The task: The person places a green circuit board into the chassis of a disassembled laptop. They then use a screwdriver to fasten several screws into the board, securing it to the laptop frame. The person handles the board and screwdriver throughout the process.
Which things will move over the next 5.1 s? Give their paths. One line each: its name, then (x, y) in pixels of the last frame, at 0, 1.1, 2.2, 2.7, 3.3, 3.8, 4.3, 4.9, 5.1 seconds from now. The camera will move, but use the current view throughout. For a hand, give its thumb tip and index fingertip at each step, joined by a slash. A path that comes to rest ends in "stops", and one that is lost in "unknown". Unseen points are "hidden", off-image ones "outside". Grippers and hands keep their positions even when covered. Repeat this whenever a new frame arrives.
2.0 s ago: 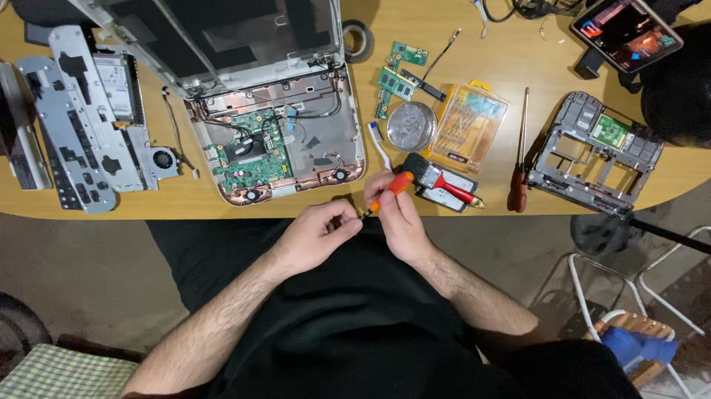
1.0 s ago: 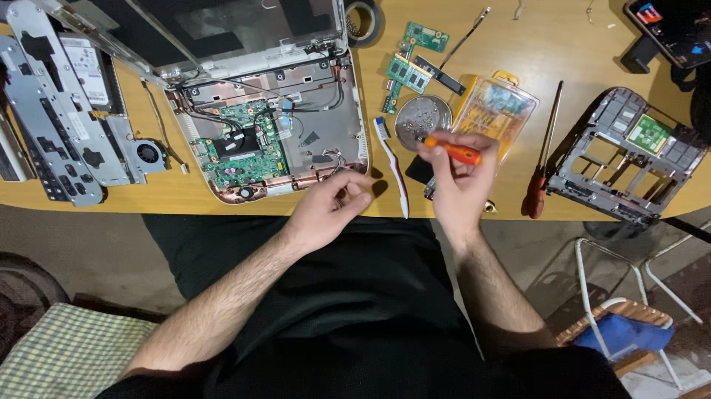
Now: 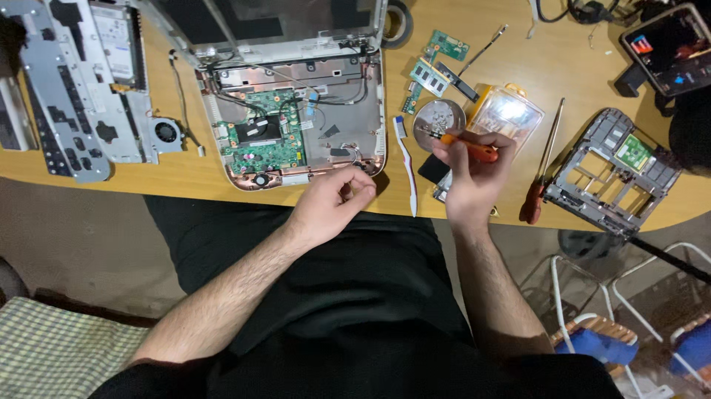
orange-handled screwdriver: (461, 144) (474, 142) (468, 147) (463, 150) (434, 153) (317, 161) (308, 164) stops
left hand: (369, 193)/(371, 189) (433, 138)/(436, 122) (424, 137)/(416, 136) (419, 137)/(414, 136) (344, 205)/(339, 202) (284, 198)/(280, 180) (281, 192)/(278, 175) stops
right hand: (460, 140)/(480, 138) (480, 139)/(493, 140) (470, 141)/(490, 142) (459, 143)/(480, 142) (427, 150)/(456, 144) (306, 165)/(326, 148) (290, 169)/(310, 154) stops

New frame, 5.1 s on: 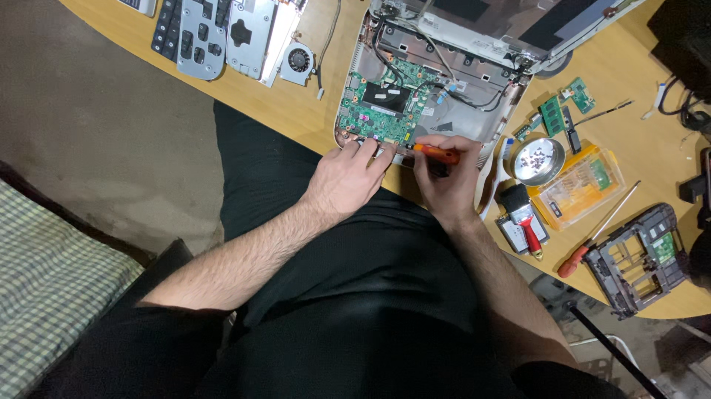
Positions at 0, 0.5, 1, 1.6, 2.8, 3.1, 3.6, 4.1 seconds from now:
orange-handled screwdriver: (433, 153) (431, 155) (430, 155) (429, 154) (408, 150) (405, 153) stops
right hand: (416, 151)/(442, 144) (412, 155)/(436, 148) (413, 156)/(435, 148) (412, 154)/(436, 149) (402, 154)/(418, 154) (403, 157)/(423, 166) (403, 153)/(423, 163) (404, 157)/(419, 160)

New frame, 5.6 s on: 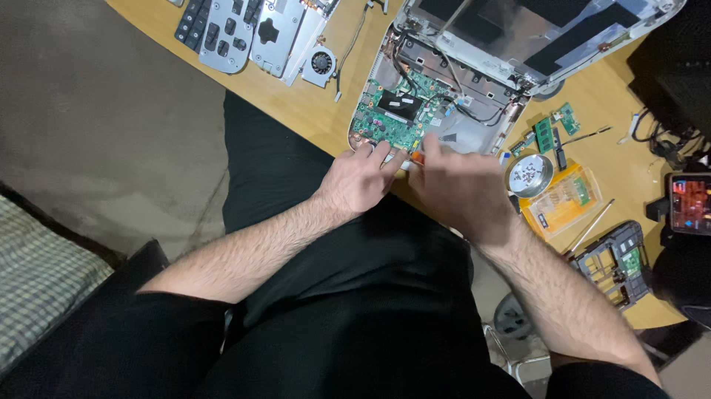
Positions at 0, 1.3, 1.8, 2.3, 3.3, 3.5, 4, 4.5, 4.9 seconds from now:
orange-handled screwdriver: (418, 157) (419, 158) (418, 158) (418, 158) (450, 209) (455, 215) (488, 228) (561, 211) (559, 198)
left hand: (391, 171)/(403, 151) (392, 168)/(402, 152) (394, 171)/(404, 151) (393, 173)/(403, 153) (406, 202)/(425, 179) (434, 200)/(433, 195) (456, 215)/(455, 214) (456, 223)/(457, 213) (445, 224)/(445, 215)
right hand: (412, 160)/(434, 158) (418, 163)/(431, 164) (417, 161)/(430, 164) (416, 157)/(430, 164) (441, 211)/(449, 203) (450, 216)/(457, 209) (469, 218)/(473, 216) (552, 195)/(568, 201) (549, 189)/(570, 197)

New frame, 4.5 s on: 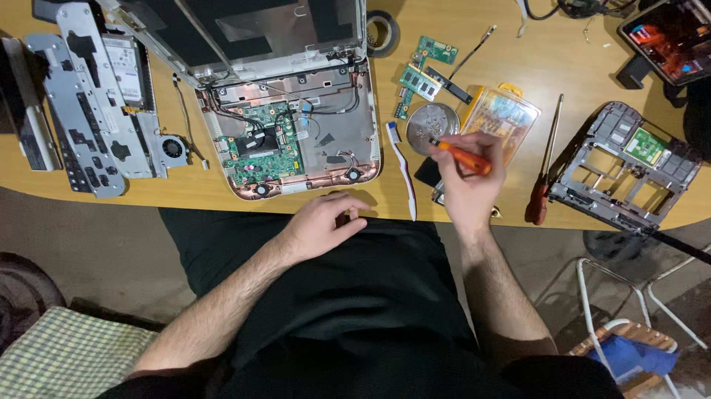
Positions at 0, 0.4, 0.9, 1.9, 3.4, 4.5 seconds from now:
orange-handled screwdriver: (461, 156) (457, 142) (462, 141) (401, 177) (393, 181) (396, 181)
left hand: (363, 221)/(367, 208) (362, 223)/(364, 212) (362, 220)/(365, 209) (352, 194)/(356, 181) (349, 191)/(349, 181) (344, 188)/(348, 182)
right hand: (442, 146)/(464, 143) (444, 138)/(466, 136) (449, 136)/(475, 138) (393, 178)/(410, 167) (381, 185)/(408, 172) (381, 183)/(411, 174)

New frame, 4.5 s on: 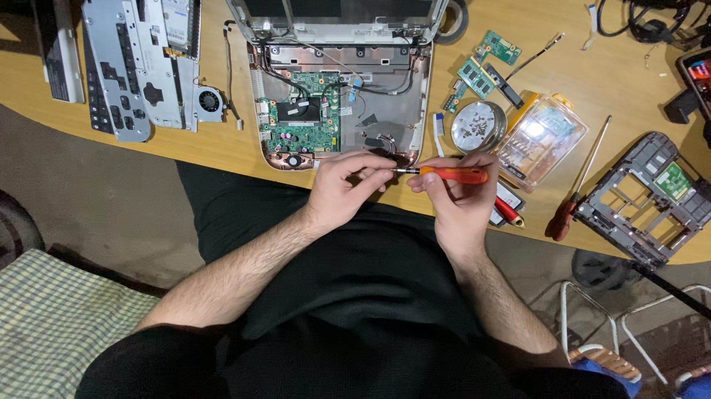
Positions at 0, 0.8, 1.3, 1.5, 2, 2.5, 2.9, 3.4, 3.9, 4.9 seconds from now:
orange-handled screwdriver: (444, 173) (373, 154) (296, 151) (288, 154) (294, 152) (307, 153) (313, 154) (317, 153) stops
left hand: (388, 172)/(394, 166) (282, 174)/(274, 179) (276, 162)/(263, 148) (275, 161)/(264, 148) (271, 153)/(264, 150) (268, 155)/(262, 150) (273, 152)/(263, 150) (272, 157)/(266, 139) (275, 155)/(273, 147) (271, 148)/(275, 150)
right hand: (429, 173)/(461, 169) (359, 155)/(384, 145) (280, 156)/(298, 140) (273, 158)/(288, 144) (278, 157)/(292, 143) (288, 159)/(311, 144) (293, 159)/(315, 146) (299, 158)/(323, 147) stops

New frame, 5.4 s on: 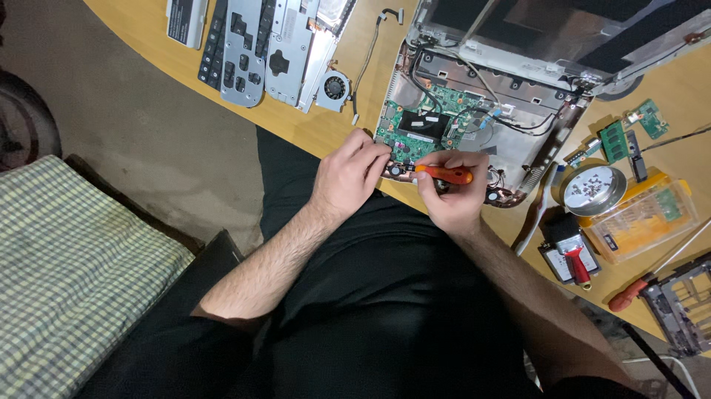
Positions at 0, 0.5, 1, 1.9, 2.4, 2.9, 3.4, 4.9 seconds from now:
orange-handled screwdriver: (441, 173) (441, 173) (442, 172) (508, 180) (505, 181) (505, 179) (507, 106) (484, 90)
left hand: (387, 154)/(389, 155) (387, 154)/(389, 153) (387, 149)/(393, 131) (444, 125)/(459, 107) (419, 132)/(420, 109) (401, 137)/(408, 113) (430, 126)/(430, 99) (433, 124)/(423, 103)
right hand: (418, 170)/(450, 169) (418, 169)/(450, 169) (418, 168)/(448, 164) (490, 173)/(522, 174) (486, 176)/(520, 177) (485, 172)/(519, 175) (483, 98)/(522, 94) (460, 85)/(492, 77)

